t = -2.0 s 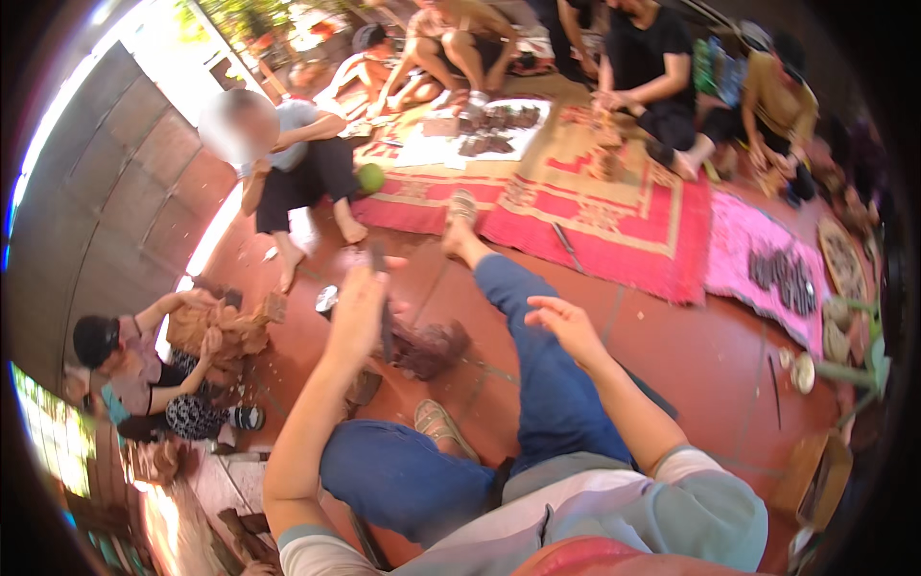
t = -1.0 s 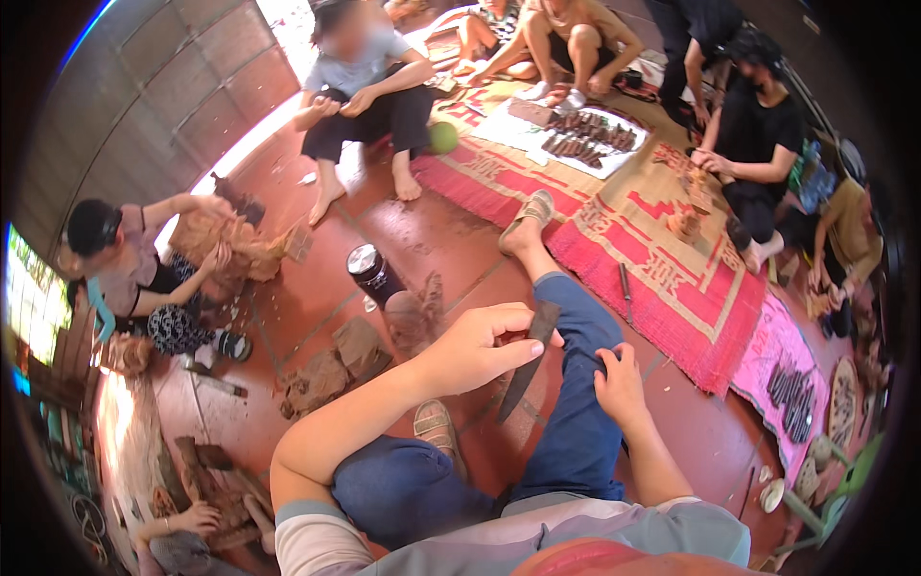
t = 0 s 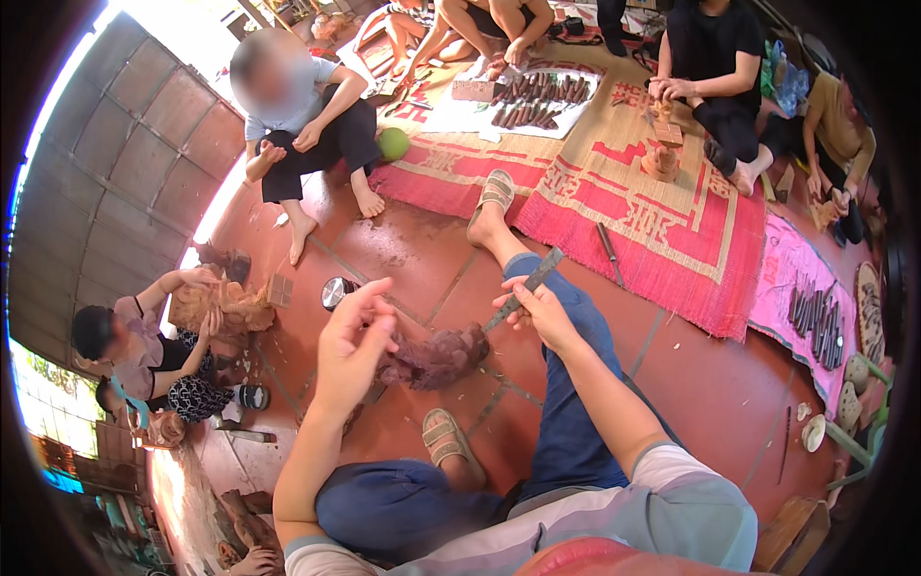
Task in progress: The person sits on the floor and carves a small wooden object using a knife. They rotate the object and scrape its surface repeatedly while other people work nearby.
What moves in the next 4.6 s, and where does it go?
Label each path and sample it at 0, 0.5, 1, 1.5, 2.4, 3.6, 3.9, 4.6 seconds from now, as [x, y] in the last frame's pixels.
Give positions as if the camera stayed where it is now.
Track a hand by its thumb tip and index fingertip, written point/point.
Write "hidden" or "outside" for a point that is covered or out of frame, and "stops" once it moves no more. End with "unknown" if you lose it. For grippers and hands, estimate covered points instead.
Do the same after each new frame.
flat dark metal carving blade: [524, 288] [527, 311] [526, 315] [520, 315] [380, 216] [317, 322] [305, 346] [311, 343]
left hand: [391, 322]/[389, 286] [393, 238]/[389, 208] [447, 178]/[437, 144] [424, 155]/[422, 125] [360, 179]/[389, 171] unknown
right hand: [519, 283]/[508, 289] [511, 308]/[505, 317] [513, 307]/[508, 316] [505, 310]/[501, 318] [459, 187]/[447, 166] [522, 269]/[521, 260] stops

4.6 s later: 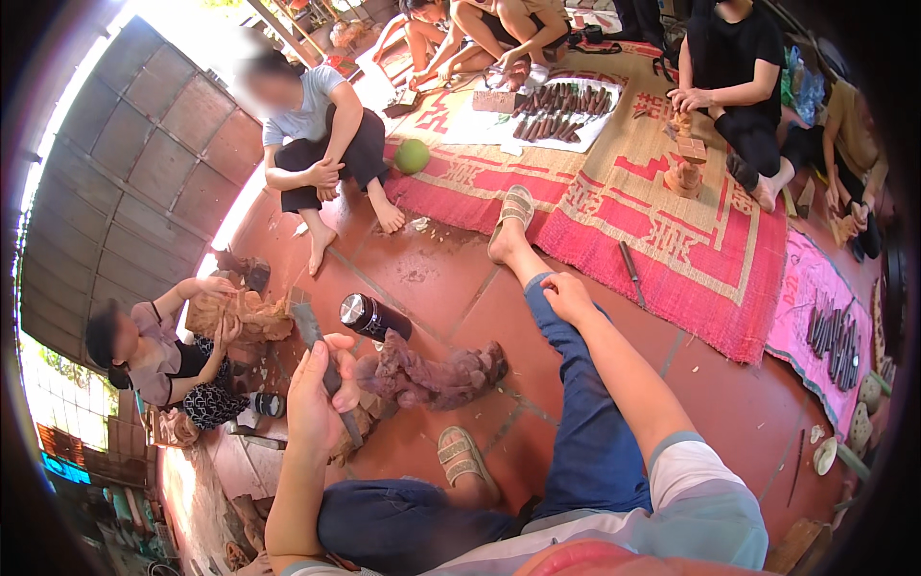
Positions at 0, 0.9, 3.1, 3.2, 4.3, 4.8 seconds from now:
flat dark metal carving blade: [327, 370] hidden hidden [338, 374] [291, 356] [346, 355]
right hand: [546, 291]/[544, 285] [549, 293]/[545, 290] [548, 294]/[544, 291] [548, 294]/[544, 291] [542, 251]/[543, 239] [504, 239]/[498, 225]

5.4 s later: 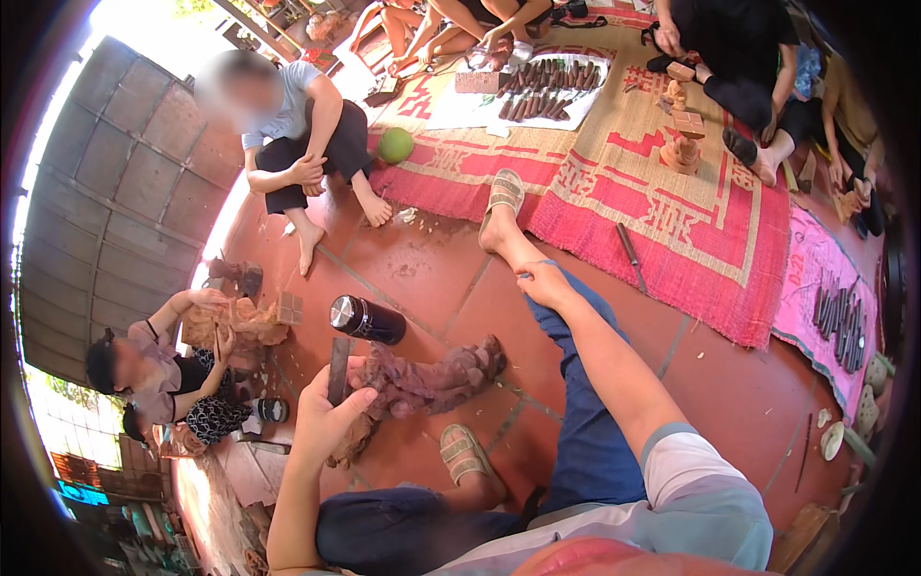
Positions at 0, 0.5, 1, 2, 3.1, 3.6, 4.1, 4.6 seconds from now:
flat dark metal carving blade: [338, 376] [339, 374] [341, 379] [322, 380] [340, 334] [342, 332] [342, 332] [365, 180]
left hand: [371, 393]/[360, 363] [375, 392]/[364, 362] [378, 392]/[366, 364] [338, 389]/[347, 376] [353, 328]/[351, 326] [355, 327]/[355, 325] [355, 328]/[355, 327] [359, 187]/[357, 151]
right hand: [520, 283]/[517, 273] [506, 253]/[496, 221] [446, 155]/[416, 119] [712, 255]/[726, 244] [713, 273]/[726, 259] unknown

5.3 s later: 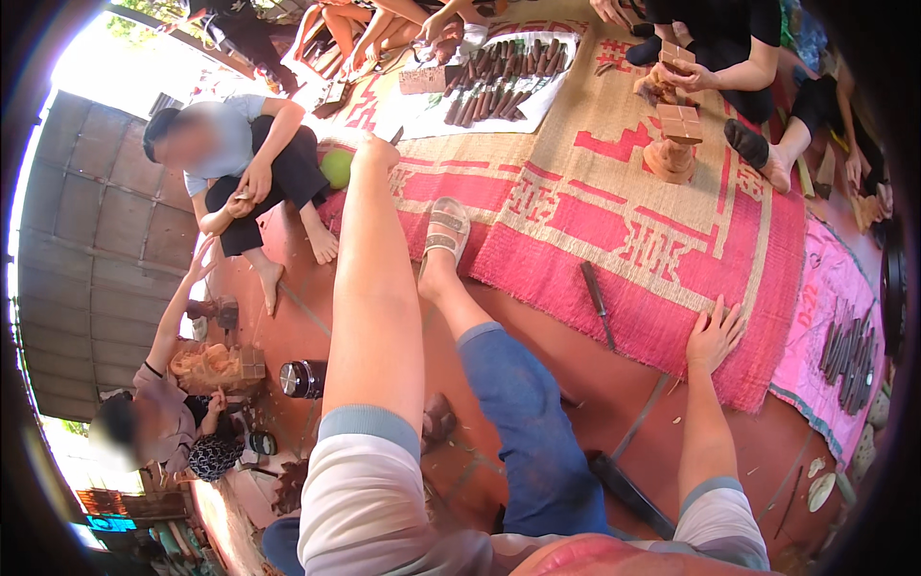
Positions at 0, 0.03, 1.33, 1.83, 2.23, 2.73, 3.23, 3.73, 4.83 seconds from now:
flat dark metal carving blade: [394, 138] [392, 138] [393, 136] [392, 137] [391, 141] [390, 143] [387, 150] [336, 316] [261, 511]
left hand: [382, 155]/[358, 137] [382, 153]/[359, 135] [383, 150]/[358, 128] [382, 149]/[356, 128] [379, 153]/[352, 133] [378, 155]/[354, 133] [381, 160]/[352, 135] [338, 326]/[343, 292] [270, 521]/[274, 495]

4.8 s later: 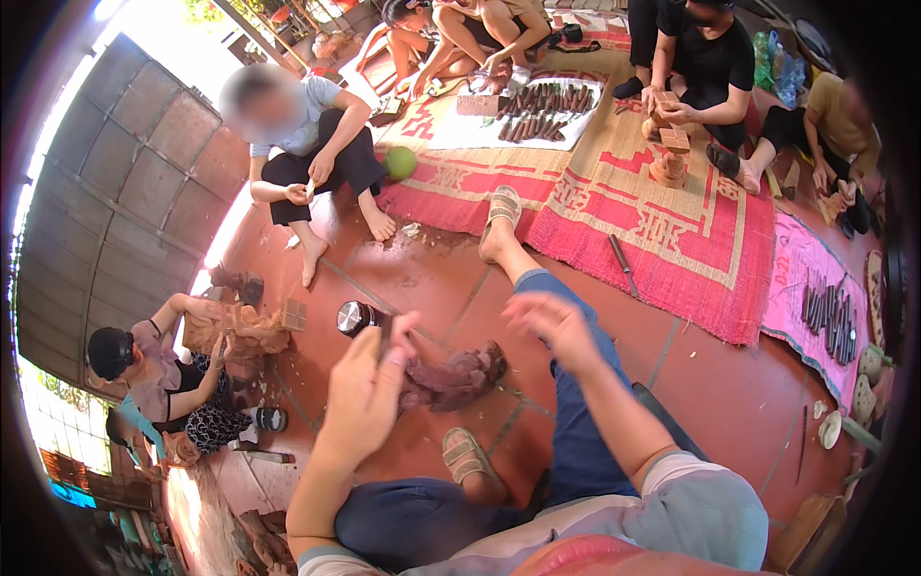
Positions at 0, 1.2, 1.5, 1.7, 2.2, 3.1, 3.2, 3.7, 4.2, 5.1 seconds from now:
flat dark metal carving blade: [386, 343] [535, 327] [539, 327] [538, 328] [543, 334] [541, 338] stops
left hand: [397, 352]/[409, 323] [379, 333]/[390, 314] [378, 330]/[387, 316] [384, 331]/[394, 324] stops
right hand: [525, 318]/[514, 303] [525, 321]/[523, 321] [526, 323]/[521, 319] [523, 325]/[517, 320] [514, 331]/[511, 328] [511, 333]/[510, 333] stops

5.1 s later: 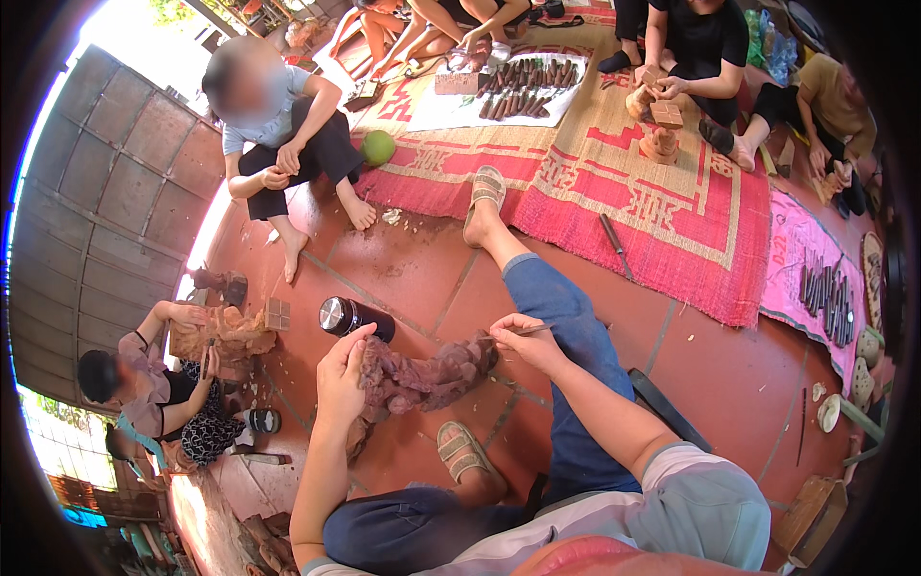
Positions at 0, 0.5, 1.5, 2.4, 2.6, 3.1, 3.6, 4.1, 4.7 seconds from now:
flat dark metal carving blade: [525, 331] [523, 332] [524, 332] [516, 341] [516, 347] stops
right hand: [495, 331]/[494, 333] [495, 333]/[493, 334] [494, 331]/[495, 333] [492, 335]/[488, 340] [494, 343]/[490, 348] stops

